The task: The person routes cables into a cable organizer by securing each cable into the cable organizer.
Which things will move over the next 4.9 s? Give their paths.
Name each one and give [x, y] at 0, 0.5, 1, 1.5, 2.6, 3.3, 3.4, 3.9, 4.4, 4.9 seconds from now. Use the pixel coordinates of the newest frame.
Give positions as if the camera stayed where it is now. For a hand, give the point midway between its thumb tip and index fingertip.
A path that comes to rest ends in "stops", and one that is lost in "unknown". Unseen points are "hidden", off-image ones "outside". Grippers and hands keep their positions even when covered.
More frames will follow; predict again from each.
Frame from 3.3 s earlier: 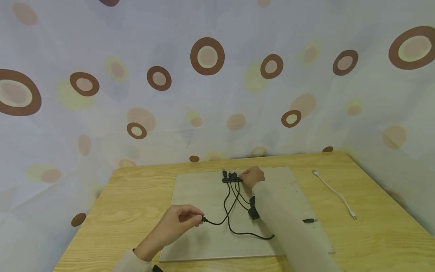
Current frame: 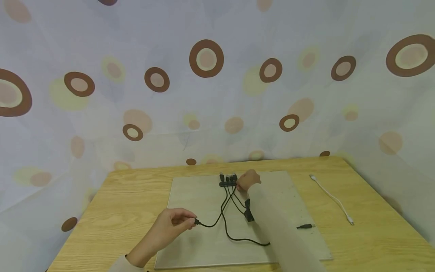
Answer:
white USB cable: [334, 198] [334, 198] [334, 198] [334, 198] [334, 198] [312, 176] [310, 177] [310, 179] [314, 181] [336, 192]
left hand: [202, 217] [202, 217] [197, 214] [207, 211] [243, 232] [239, 235] [238, 235] [238, 237] [240, 240] [243, 240]
right hand: [245, 180] [245, 180] [248, 175] [282, 165] [321, 177] [316, 180] [315, 179] [317, 180] [317, 179] [325, 176]

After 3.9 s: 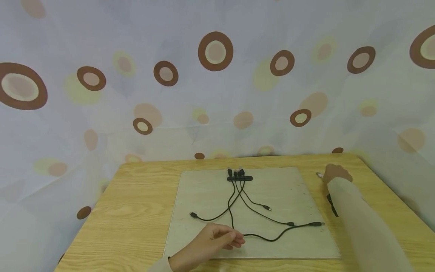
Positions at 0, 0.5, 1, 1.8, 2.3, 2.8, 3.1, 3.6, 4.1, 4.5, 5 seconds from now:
white USB cable: [321, 176] [325, 178] [348, 191] [360, 194] [361, 195] [359, 195] [347, 194] [325, 201] [312, 210] [298, 219] [286, 228]
left hand: [245, 231] [247, 234] [250, 235] [253, 236] [254, 234] [254, 233] [256, 232] [256, 232] [260, 236] [267, 240] [268, 247]
right hand: [328, 177] [328, 176] [337, 174] [345, 169] [347, 169] [347, 165] [344, 162] [327, 169] [312, 180] [297, 189] [287, 197]

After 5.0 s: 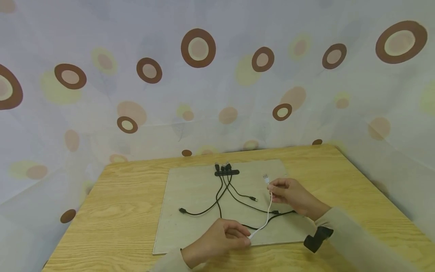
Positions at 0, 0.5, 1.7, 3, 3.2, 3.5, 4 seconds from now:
white USB cable: [268, 212] [264, 214] [231, 182] [234, 182] [234, 182] [235, 183] hidden
left hand: [254, 234] [249, 233] [223, 196] stops
right hand: [271, 186] [264, 188] [241, 167] [241, 170] stops

